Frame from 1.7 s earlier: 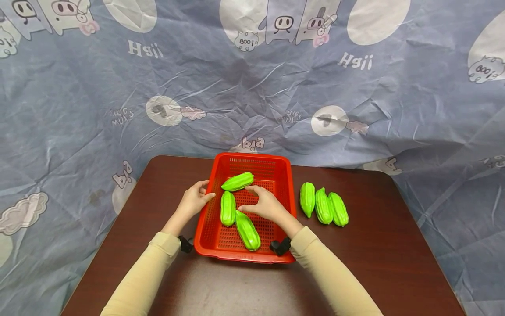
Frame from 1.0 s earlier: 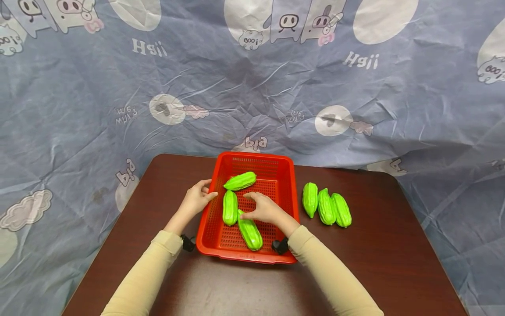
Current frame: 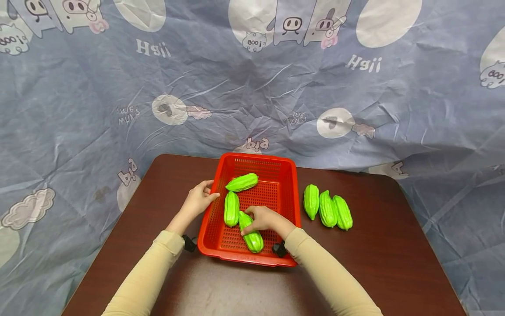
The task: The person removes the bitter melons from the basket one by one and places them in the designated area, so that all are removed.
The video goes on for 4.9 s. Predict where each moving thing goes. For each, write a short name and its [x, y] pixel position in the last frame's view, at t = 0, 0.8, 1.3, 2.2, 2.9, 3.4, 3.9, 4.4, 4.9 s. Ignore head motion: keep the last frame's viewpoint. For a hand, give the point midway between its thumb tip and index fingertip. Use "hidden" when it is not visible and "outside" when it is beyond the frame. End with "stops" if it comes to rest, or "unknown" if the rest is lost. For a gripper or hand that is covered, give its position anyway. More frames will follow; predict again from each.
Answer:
green bitter melon: [251, 233] [250, 230] [253, 214] [284, 193] [320, 210] [322, 226] [321, 241] stops
right hand: [248, 224] [248, 223] [252, 205] [288, 180] [324, 196] [325, 214] [322, 230] [323, 234] [323, 234]

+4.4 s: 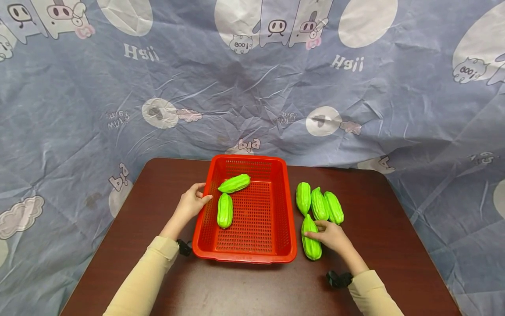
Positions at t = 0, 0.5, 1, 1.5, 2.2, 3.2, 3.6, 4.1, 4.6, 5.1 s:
right hand: [315, 229] [315, 229] [321, 223] [314, 197] [273, 185] [235, 197] [233, 203] [230, 209] stops

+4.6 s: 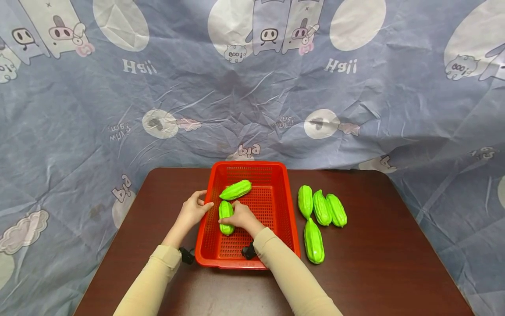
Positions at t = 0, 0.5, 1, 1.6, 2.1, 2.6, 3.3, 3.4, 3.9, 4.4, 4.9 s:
green bitter melon: [226, 218] [229, 218] [237, 209] [254, 194] [272, 188] [291, 189] [318, 208] [321, 211] [330, 230] [332, 242] [330, 248]
right hand: [231, 215] [233, 215] [243, 205] [262, 189] [280, 184] [300, 186] [329, 204] [332, 206] [340, 226] [341, 238] [339, 243]

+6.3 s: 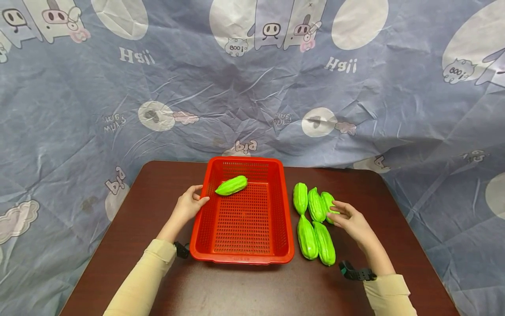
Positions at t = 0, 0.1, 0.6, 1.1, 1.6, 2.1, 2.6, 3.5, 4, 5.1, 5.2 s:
green bitter melon: [232, 185] [232, 185] [232, 185] [232, 185] [232, 185] [232, 185] [232, 185] [232, 186] [229, 187] [223, 197] [224, 197]
right hand: [335, 207] [331, 200] [295, 183] [265, 177] [251, 181] [248, 181] [249, 181] [247, 181] [243, 181] [227, 187] [228, 187]

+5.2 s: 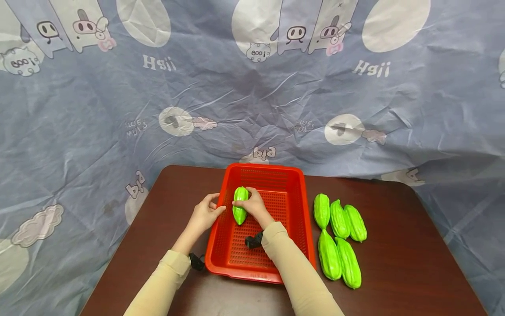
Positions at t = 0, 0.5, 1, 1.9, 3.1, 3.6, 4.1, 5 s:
green bitter melon: [241, 205] [249, 199] [258, 197] [309, 203] [370, 252] [371, 266] stops
right hand: [245, 194] [254, 189] [262, 184] [316, 188] [376, 239] [377, 252] [374, 255] unknown

